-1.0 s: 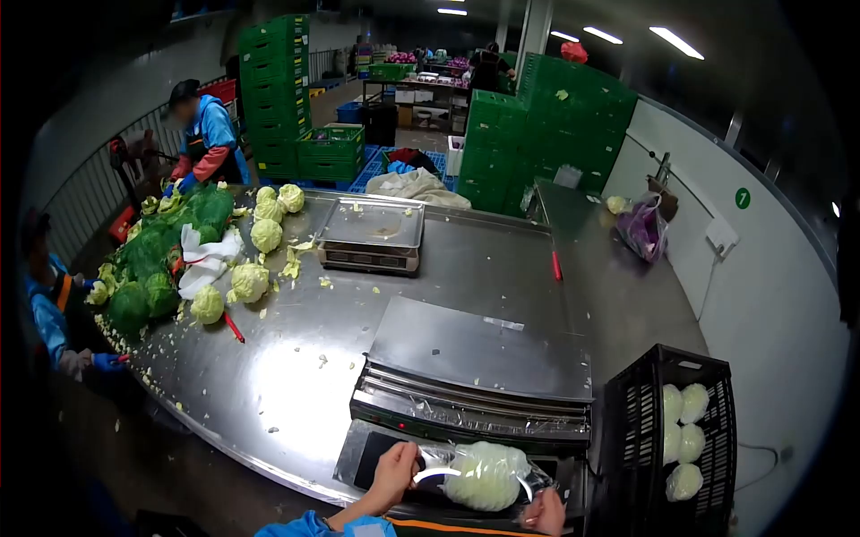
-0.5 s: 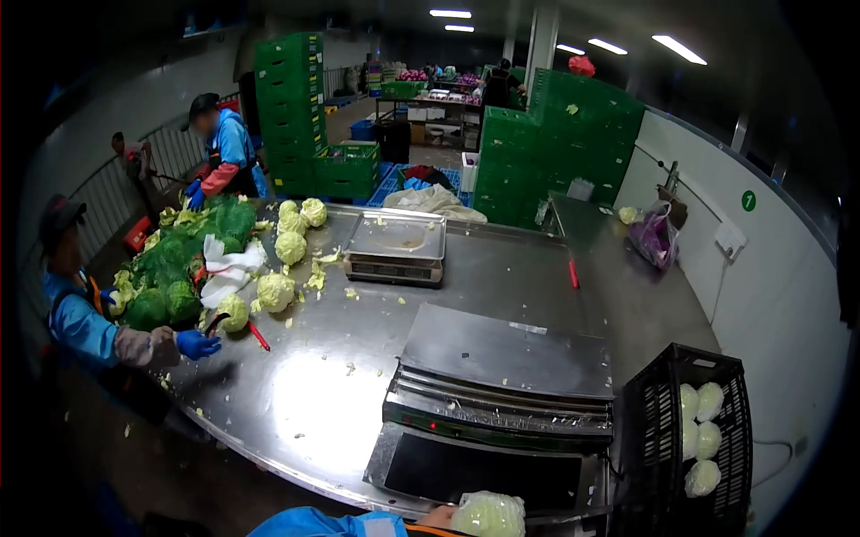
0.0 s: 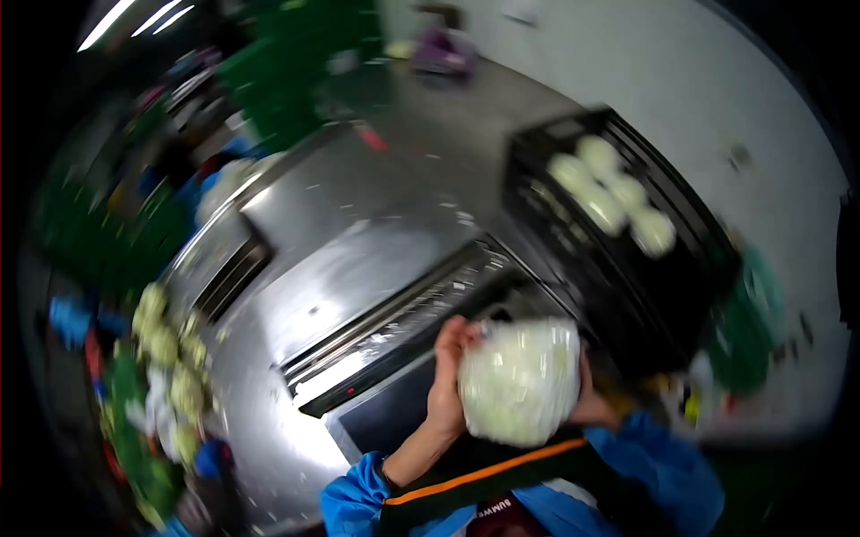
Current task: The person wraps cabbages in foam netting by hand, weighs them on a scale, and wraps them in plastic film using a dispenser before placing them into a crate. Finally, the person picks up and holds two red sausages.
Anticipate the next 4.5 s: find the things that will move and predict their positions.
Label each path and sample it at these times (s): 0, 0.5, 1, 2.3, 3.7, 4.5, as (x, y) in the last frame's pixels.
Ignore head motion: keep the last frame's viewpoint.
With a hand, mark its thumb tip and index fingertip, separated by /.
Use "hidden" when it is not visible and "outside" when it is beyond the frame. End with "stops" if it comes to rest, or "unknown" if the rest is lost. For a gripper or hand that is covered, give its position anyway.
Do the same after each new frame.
plastic-wrapped cabbage: (519, 381) (647, 241) hidden hidden (630, 246) (630, 246)
pair of red sausages: hidden hidden (286, 461) (328, 430) (446, 135) (463, 138)
left hand: (448, 354)/(470, 328) (528, 389)/(533, 380) (507, 389)/(513, 380) (332, 444)/(322, 446) (459, 143)/(449, 128) (469, 129)/(481, 130)
right hand: (581, 332)/(547, 324) (662, 252)/(653, 246) (601, 251)/(600, 247) (620, 251)/(620, 247) (608, 254)/(603, 231) (610, 255)/(605, 233)

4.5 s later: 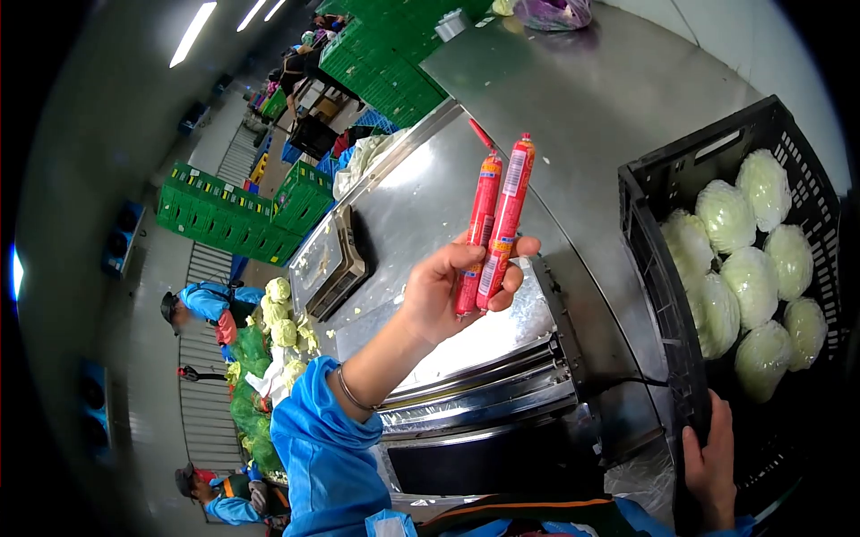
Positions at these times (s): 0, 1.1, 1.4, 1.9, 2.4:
pair of red sausages: (493, 226) (495, 221) (495, 224) (491, 232) (526, 230)
left hand: (472, 243)/(514, 220) (494, 236)/(524, 197) (495, 237)/(521, 203) (496, 270)/(508, 224) (538, 218)/(538, 213)

